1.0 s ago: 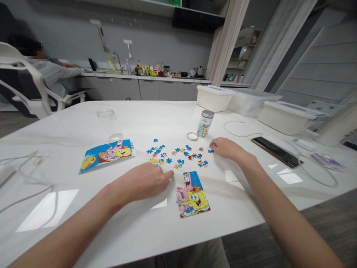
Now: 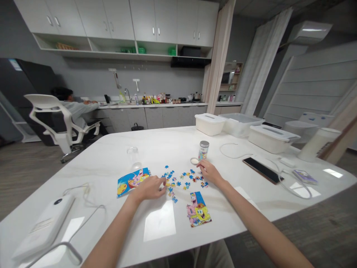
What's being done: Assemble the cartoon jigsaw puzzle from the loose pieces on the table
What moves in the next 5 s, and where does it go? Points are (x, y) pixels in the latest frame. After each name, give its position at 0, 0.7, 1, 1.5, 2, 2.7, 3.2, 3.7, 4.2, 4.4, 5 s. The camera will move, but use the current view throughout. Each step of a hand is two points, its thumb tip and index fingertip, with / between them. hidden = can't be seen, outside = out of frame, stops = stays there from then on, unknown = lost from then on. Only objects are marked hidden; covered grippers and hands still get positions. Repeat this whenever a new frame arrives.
left hand: (164, 188)/(164, 185) (173, 183)/(173, 184) (174, 183)/(173, 185) (176, 185)/(173, 186) (175, 186)/(174, 183) (175, 184)/(172, 187) (178, 187)/(179, 189) (181, 188)/(179, 190) (176, 183)/(175, 187) (177, 184)/(176, 188) (159, 179)/(158, 184)
right hand: (201, 166)/(197, 169) (202, 173)/(199, 175) (200, 174)/(196, 176) (197, 175)/(195, 179) (189, 176)/(187, 180) (200, 174)/(198, 180) (193, 188)/(186, 189) (193, 192)/(184, 193) (196, 180)/(191, 182) (200, 177)/(193, 177) (197, 177)/(192, 171)

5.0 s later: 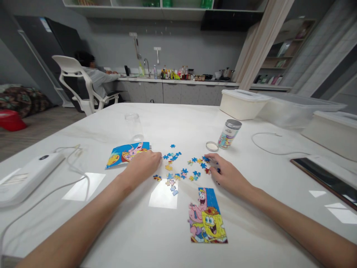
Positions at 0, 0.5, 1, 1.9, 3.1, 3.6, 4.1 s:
small blue and pink jigsaw piece: hidden hidden (178, 175) (196, 177) (197, 180) stops
left hand: (158, 157)/(157, 164) (170, 165)/(168, 167) (184, 179)/(179, 174) (195, 178)/(193, 185) (198, 187)/(194, 193) (197, 183)/(193, 188) (196, 184)/(192, 188)
right hand: (211, 167)/(205, 158) (218, 158)/(216, 153) (213, 166)/(211, 161) (198, 179)/(197, 180) (199, 178)/(197, 180) (199, 181)/(194, 181) (198, 182)/(200, 176)

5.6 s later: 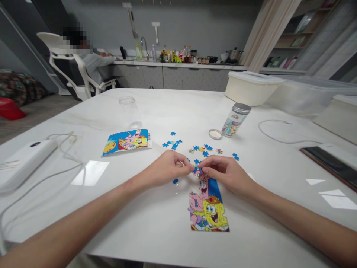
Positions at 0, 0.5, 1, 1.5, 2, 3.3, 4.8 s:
small blue and pink jigsaw piece: (197, 170) (196, 170) (197, 182) (198, 179) stops
left hand: (195, 170)/(190, 177) (194, 169)/(188, 176) (195, 183)/(191, 188) (194, 183)/(193, 186) (194, 182)/(193, 185) (193, 180)/(194, 184) (194, 177)/(192, 182)
right hand: (200, 171)/(199, 170) (200, 172)/(198, 171) (200, 181)/(196, 183) (199, 181)/(199, 178) stops

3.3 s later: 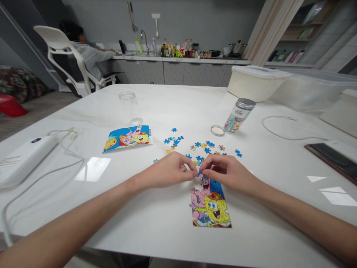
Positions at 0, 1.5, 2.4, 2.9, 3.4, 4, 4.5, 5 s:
small blue and pink jigsaw piece: (199, 173) (199, 174) (199, 175) (199, 181) stops
left hand: (195, 177)/(196, 181) (195, 174)/(194, 178) (194, 179)/(195, 182) (194, 184)/(193, 188) (195, 185)/(194, 187) (198, 181)/(194, 183) (196, 181)/(194, 183) (194, 181)/(195, 184)
right hand: (201, 174)/(202, 175) (200, 177)/(200, 175) (202, 174)/(201, 175) (202, 177)/(200, 178) (201, 178)/(200, 177) (201, 182)/(199, 179) (201, 179)/(201, 178) (200, 178)/(202, 176)

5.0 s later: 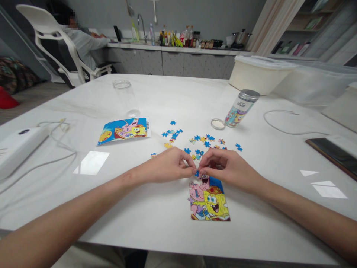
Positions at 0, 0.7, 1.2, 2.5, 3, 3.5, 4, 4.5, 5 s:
small blue and pink jigsaw piece: (197, 173) (197, 172) (198, 172) (199, 180) (198, 181) (197, 175) (196, 181) (201, 174) (199, 172)
left hand: (193, 175)/(193, 178) (197, 174)/(194, 177) (193, 175)/(194, 177) (195, 205)/(203, 206) (195, 206)/(202, 205) (192, 205)/(202, 204) (193, 206)/(203, 204) (193, 205)/(204, 206) (196, 203)/(206, 206)
right hand: (199, 173)/(201, 170) (201, 173)/(200, 172) (201, 170)/(200, 171) (201, 174)/(196, 180) (200, 175)/(195, 181) (199, 172)/(196, 176) (201, 180)/(197, 180) (200, 171)/(198, 172) (201, 173)/(197, 171)

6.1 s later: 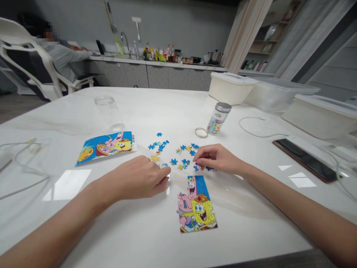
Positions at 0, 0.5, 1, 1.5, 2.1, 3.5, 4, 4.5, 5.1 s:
small blue jigsaw piece with pale patch: (196, 167) (192, 176) (187, 173) (185, 171) (185, 170) (184, 174) (183, 182) stops
left hand: (164, 175)/(157, 181) (185, 179)/(180, 174) (185, 177)/(182, 173) (179, 172)/(180, 171) (181, 175)/(180, 167) (181, 178)/(181, 173) (180, 186)/(183, 182) (180, 185)/(182, 184) (180, 187)/(183, 186)
right hand: (195, 164)/(194, 163) (190, 171)/(191, 167) (186, 175)/(189, 169) (188, 179)/(189, 171) (188, 176)/(190, 171) (190, 161)/(193, 167) (189, 163)/(192, 168) stops

